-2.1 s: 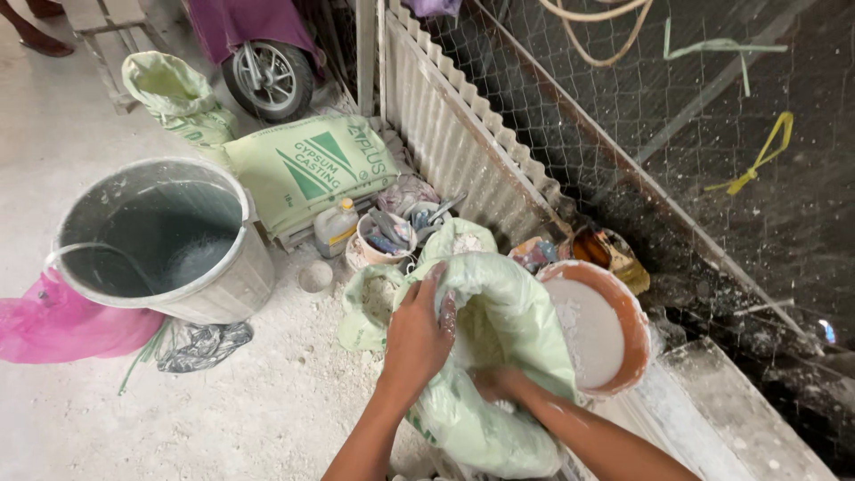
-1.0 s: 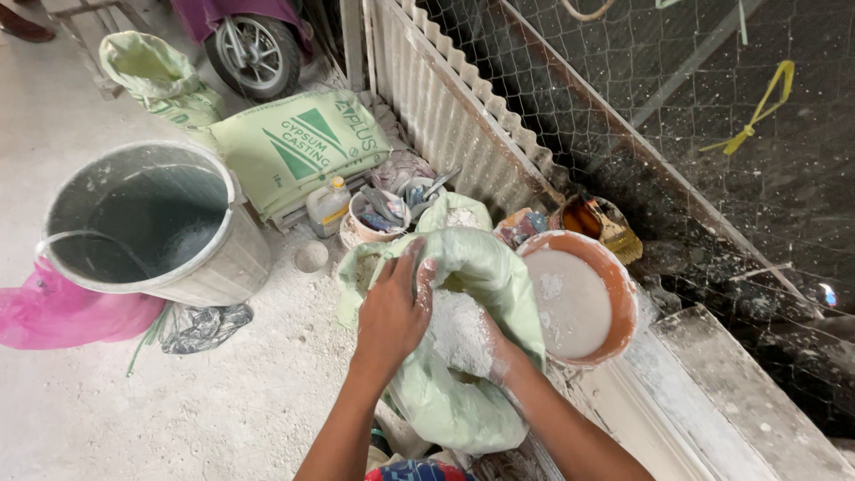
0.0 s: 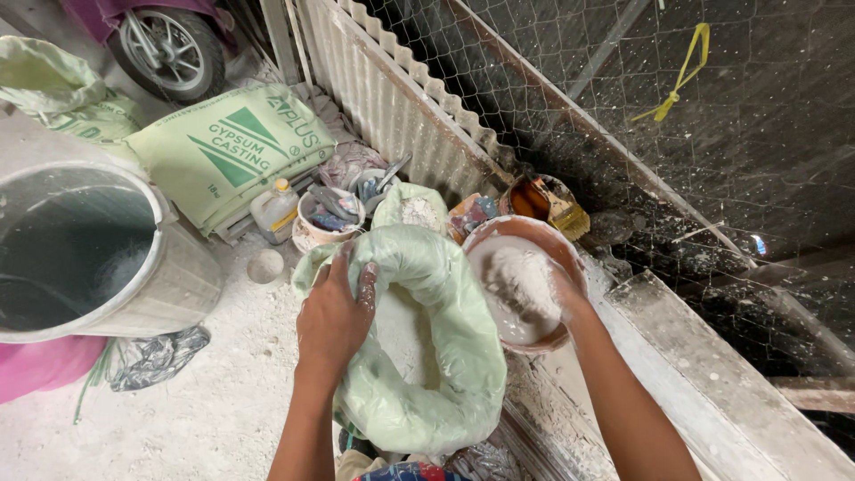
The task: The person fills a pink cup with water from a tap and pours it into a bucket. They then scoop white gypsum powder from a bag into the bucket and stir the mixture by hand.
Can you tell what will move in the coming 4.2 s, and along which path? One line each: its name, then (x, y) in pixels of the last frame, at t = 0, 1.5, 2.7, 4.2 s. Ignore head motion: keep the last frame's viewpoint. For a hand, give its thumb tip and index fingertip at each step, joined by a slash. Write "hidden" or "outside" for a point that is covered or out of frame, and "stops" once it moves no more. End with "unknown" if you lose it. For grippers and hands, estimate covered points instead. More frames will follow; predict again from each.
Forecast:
left hand: (372, 269)/(348, 242) (375, 281)/(356, 249) (370, 274)/(359, 247) (364, 286)/(346, 249)
right hand: (525, 260)/(515, 260) (430, 354)/(430, 349) (404, 337)/(401, 329) (425, 344)/(421, 339)

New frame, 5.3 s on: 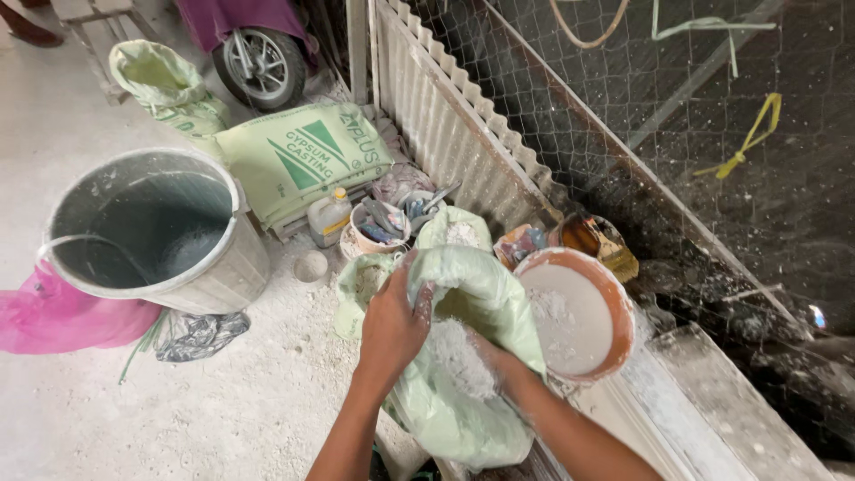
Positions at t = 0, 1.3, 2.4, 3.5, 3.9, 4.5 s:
left hand: (429, 284)/(413, 248) (426, 281)/(404, 253) (429, 276)/(416, 247) (429, 272)/(412, 249) (428, 274)/(416, 251) (419, 263)/(411, 248)
right hand: (450, 326)/(431, 338) (579, 294)/(568, 288) (448, 378)/(441, 368) (459, 320)/(437, 314) (463, 319)/(442, 314) (583, 289)/(565, 288)

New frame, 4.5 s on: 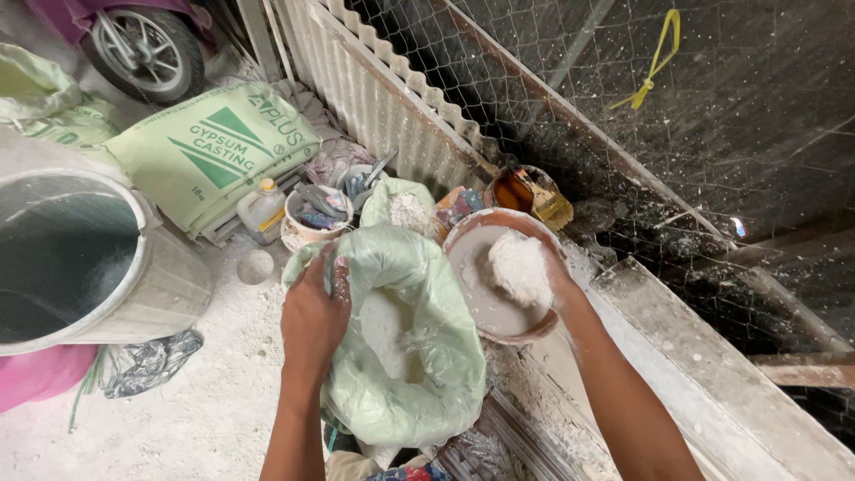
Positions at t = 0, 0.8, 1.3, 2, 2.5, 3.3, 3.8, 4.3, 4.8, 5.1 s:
left hand: (340, 259)/(331, 243) (362, 287)/(343, 256) (353, 282)/(336, 251) (355, 265)/(340, 243) (347, 260)/(333, 242) (357, 279)/(339, 253) (355, 279)/(337, 254) (350, 271)/(332, 250) (343, 265)/(325, 247) (342, 266)/(324, 249)
right hand: (528, 243)/(512, 246) (380, 314)/(377, 307) (401, 362)/(400, 357) (384, 329)/(374, 330) (523, 239)/(510, 237) (382, 321)/(377, 316) (401, 365)/(400, 356) (389, 306)/(377, 316) (519, 226)/(501, 229) (527, 250)/(523, 245)

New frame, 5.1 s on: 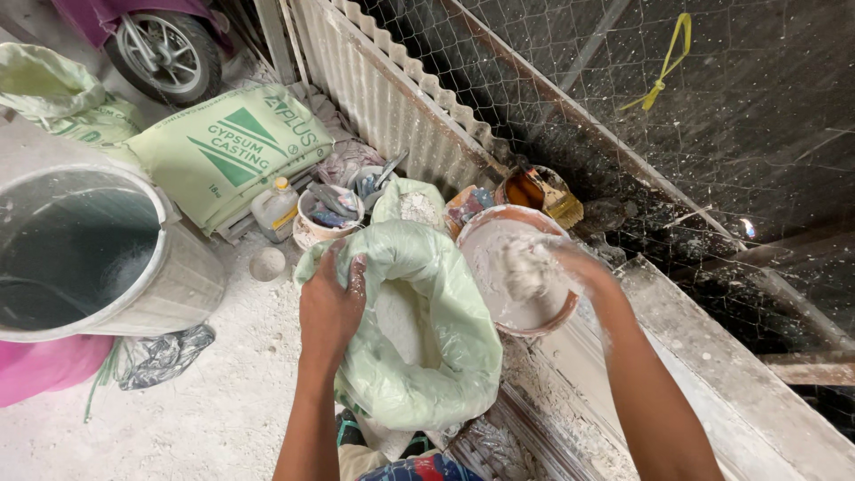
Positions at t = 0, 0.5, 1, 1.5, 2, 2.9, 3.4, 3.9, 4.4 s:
right hand: (537, 249)/(532, 244) (404, 327)/(392, 313) (398, 351)/(394, 342) (406, 292)/(405, 306) (517, 231)/(511, 233) (421, 314)/(409, 309) (398, 360)/(394, 347) (406, 301)/(394, 322) (523, 223)/(508, 232)

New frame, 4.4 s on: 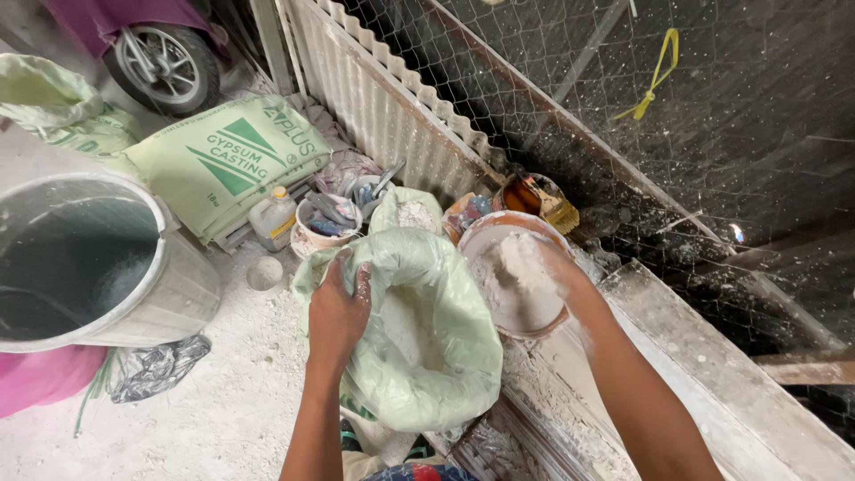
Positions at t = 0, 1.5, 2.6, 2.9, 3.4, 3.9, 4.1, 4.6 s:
open light green gypsum bag: (414, 331) (413, 295) (221, 385) (222, 386) (169, 382) (188, 380) (188, 381) (185, 374)
left hand: (364, 266)/(348, 250) (318, 317)/(316, 276) (232, 434)/(218, 424) (237, 417)/(224, 411) (202, 417)/(200, 412) (225, 406)/(222, 403) (221, 411)/(214, 408) (210, 423)/(197, 433)
right hand: (521, 229)/(506, 238) (487, 210)/(487, 198) (280, 338)/(287, 315) (270, 341)/(269, 323) (242, 373)/(245, 366) (260, 400)/(267, 404) (258, 397)/(264, 405) (248, 381)/(243, 396)

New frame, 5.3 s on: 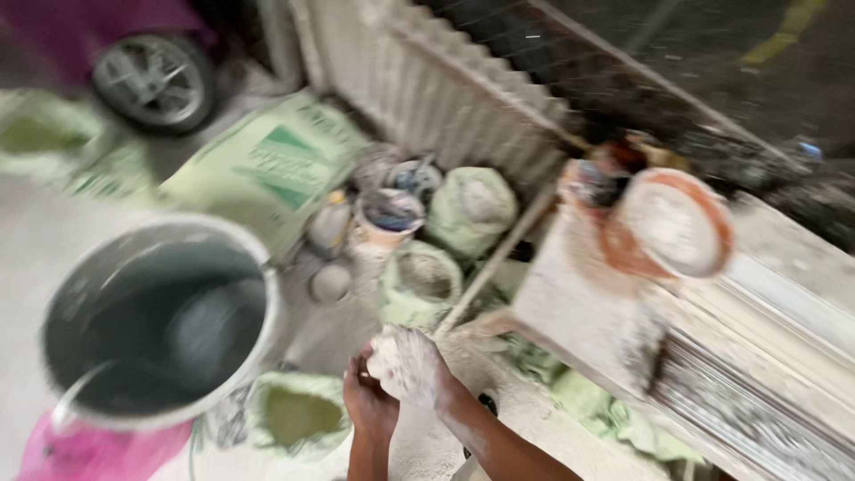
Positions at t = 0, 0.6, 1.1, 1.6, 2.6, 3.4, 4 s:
small orange mixing bucket: (668, 224) (668, 224) (668, 224) (668, 224) (642, 242) (601, 299) (588, 295)
left hand: (355, 360)/(375, 346) (567, 200)/(580, 194) (612, 200)/(603, 192) (582, 234)/(564, 222) (591, 265)/(586, 268) (544, 330)/(544, 335) (546, 335)/(542, 343)
right hand: (402, 324)/(383, 336) (645, 194)/(626, 193) (627, 218)/(626, 222) (608, 248)/(602, 252) (656, 217)/(662, 221) (618, 250)/(611, 247) (605, 244)/(600, 239)

